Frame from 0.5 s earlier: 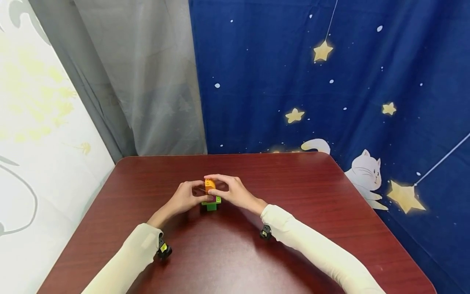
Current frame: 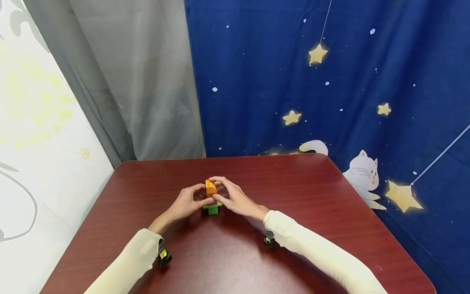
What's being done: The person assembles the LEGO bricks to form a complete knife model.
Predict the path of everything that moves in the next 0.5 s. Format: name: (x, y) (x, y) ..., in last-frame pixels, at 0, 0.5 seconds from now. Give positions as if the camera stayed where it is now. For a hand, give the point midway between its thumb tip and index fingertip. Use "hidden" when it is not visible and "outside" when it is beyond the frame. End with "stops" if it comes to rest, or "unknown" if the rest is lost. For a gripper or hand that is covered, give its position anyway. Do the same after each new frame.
multicolored LEGO knife model with orange tip: (212, 198) (226, 197)
left hand: (208, 197) (219, 189)
right hand: (206, 188) (222, 184)

